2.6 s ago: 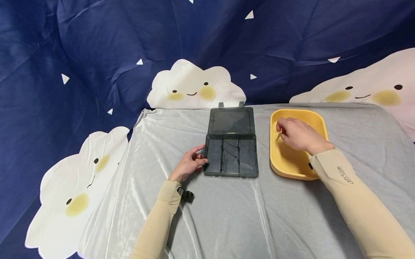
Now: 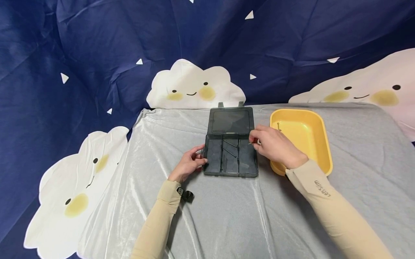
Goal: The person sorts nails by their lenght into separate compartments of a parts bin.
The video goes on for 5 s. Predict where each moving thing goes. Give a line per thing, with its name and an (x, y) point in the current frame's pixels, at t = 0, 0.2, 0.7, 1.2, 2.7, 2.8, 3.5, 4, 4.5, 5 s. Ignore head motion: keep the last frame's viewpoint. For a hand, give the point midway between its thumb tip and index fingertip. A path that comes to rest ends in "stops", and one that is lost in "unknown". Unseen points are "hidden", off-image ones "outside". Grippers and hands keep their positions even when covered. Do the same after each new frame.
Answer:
short brass nail: (251, 143) (249, 145) (248, 147) (247, 148) (246, 157) stops
right hand: (258, 144) (256, 145) (255, 147) (255, 147) (285, 128) (287, 128) (285, 140) (283, 140) (283, 140) (286, 143)

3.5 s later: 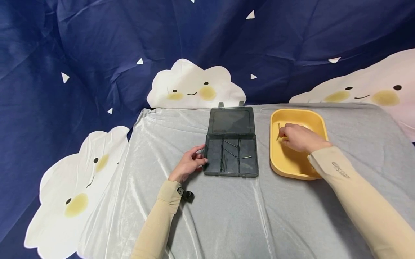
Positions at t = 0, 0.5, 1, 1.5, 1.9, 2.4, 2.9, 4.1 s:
right hand: (285, 140) (283, 140) (284, 140) (287, 144) (291, 147) (291, 151) (291, 151) (292, 143)

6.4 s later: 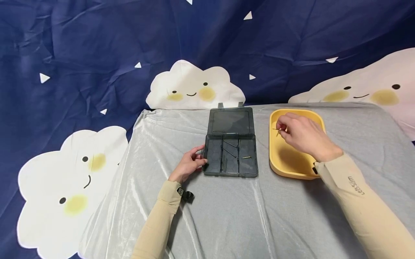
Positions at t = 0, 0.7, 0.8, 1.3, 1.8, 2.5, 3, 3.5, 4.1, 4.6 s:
short brass nail: (276, 129) (267, 134) (266, 135) (254, 143) (249, 154) hidden hidden hidden hidden hidden
right hand: (285, 130) (273, 133) (271, 135) (262, 144) (257, 156) (253, 166) (253, 165) (255, 162) (264, 151) (281, 140)

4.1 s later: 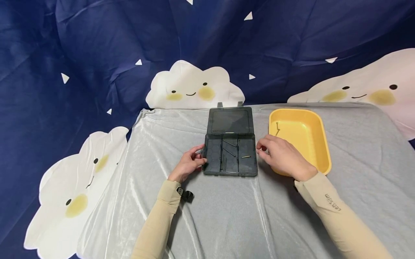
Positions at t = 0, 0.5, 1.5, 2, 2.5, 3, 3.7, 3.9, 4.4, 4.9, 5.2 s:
short brass nail: (278, 132) (278, 132) (278, 132) (278, 132) (275, 134) (277, 140) (279, 148) (279, 147) (283, 143) (285, 137) (283, 133)
right hand: (264, 151) (281, 139) (285, 140) (282, 137) (281, 137) (284, 144) (288, 150) (287, 149) (288, 145) (293, 137) (292, 134)

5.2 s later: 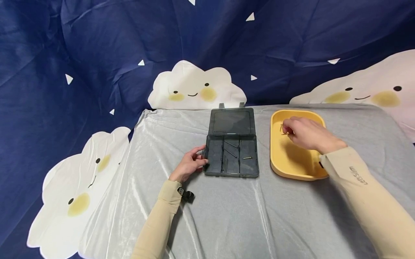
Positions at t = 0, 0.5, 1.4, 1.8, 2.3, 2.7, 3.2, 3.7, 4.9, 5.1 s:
short brass nail: (285, 134) (277, 131) (254, 138) (248, 145) (243, 143) stops
short brass nail: (281, 128) (281, 128) (281, 128) (281, 128) (281, 128) (281, 128) (281, 128) (279, 129) (286, 135) (285, 131)
right hand: (294, 135) (286, 132) (263, 139) (257, 145) (262, 142) (281, 132) (288, 132) (284, 134) (291, 138) (290, 133)

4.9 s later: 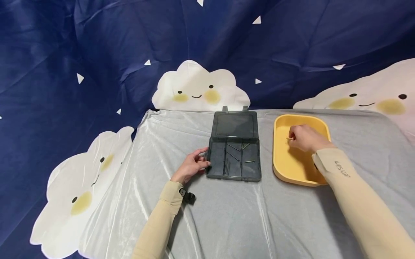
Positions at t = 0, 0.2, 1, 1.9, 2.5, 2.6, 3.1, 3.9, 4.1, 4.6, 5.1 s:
short brass nail: (290, 138) (290, 134) (260, 140) (251, 165) (253, 171) stops
left hand: (214, 155) (214, 156) (214, 155) (212, 143) (213, 137) (213, 136) (216, 137) (215, 137) (215, 137) (215, 135) (216, 130)
right hand: (294, 142) (294, 136) (268, 140) (257, 164) (261, 135) (262, 134) (263, 137) (263, 135) (262, 135) (262, 130) (260, 131)

